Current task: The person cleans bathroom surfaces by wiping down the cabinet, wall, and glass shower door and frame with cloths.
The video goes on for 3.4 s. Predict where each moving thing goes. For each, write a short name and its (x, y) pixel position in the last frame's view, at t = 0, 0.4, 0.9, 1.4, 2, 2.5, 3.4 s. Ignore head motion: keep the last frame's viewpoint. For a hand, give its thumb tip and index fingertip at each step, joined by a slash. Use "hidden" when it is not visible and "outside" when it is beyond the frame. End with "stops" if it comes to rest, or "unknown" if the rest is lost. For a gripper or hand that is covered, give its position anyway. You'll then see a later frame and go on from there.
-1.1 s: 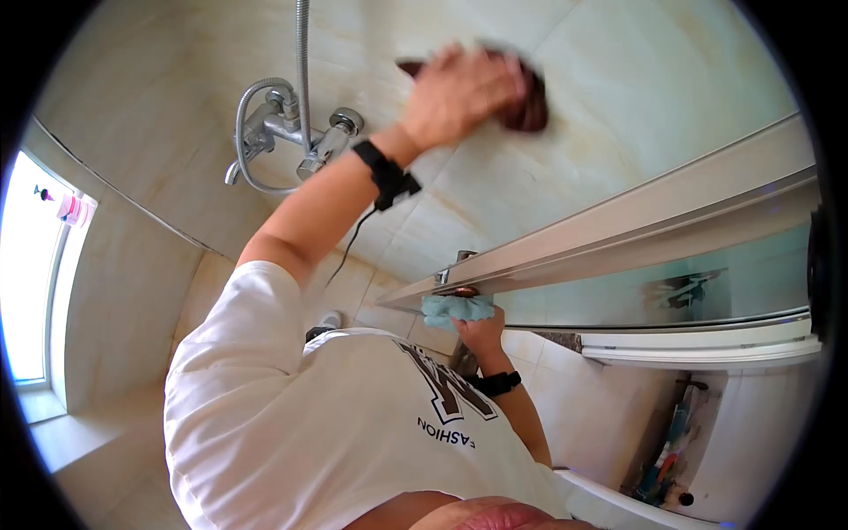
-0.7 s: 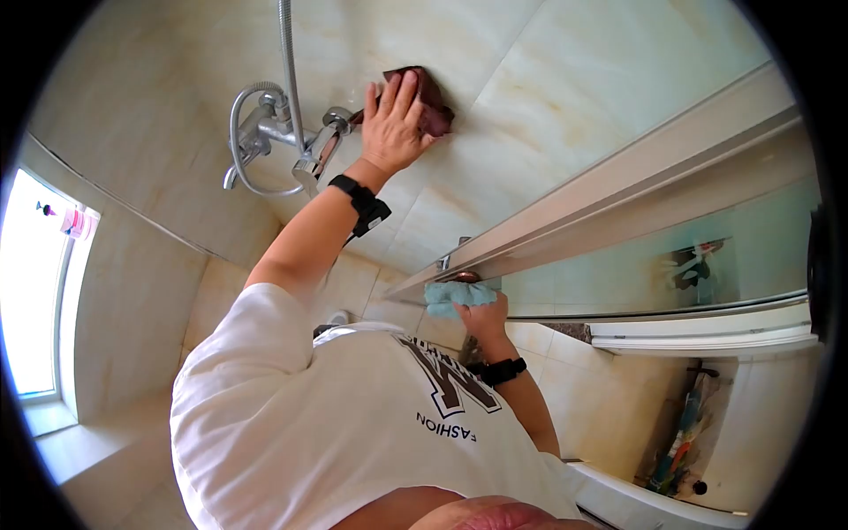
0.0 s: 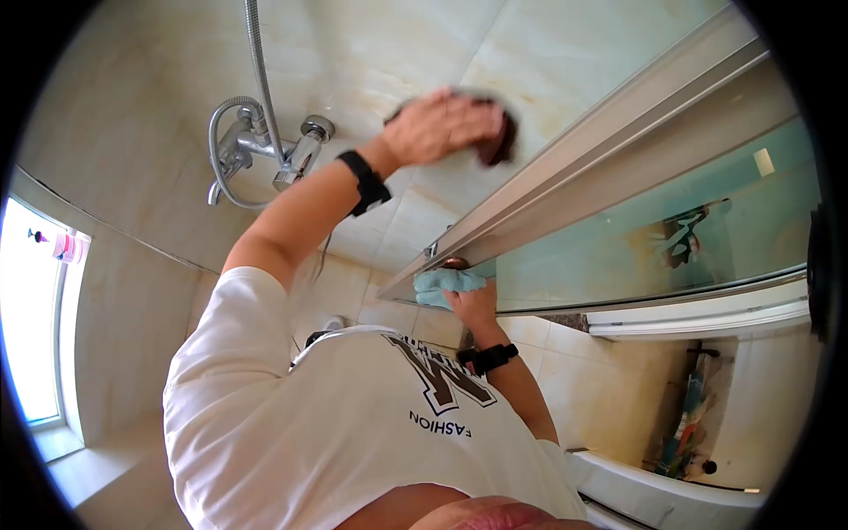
dark brown cloth: (482, 126) (526, 120) (357, 39) (332, 61) (300, 185) (142, 143) (113, 54)
left hand: (460, 133)/(493, 124) (519, 148)/(551, 139) (405, 55)/(364, 31) (377, 69)/(364, 71) (285, 180)/(292, 153) (129, 136)/(138, 122) (125, 63)/(117, 30)
right hand: (444, 288)/(451, 279) (444, 289)/(447, 277) (443, 292)/(447, 282) (445, 281)/(451, 274) (448, 275)/(449, 266) (453, 273)/(452, 265) (461, 274)/(459, 271)

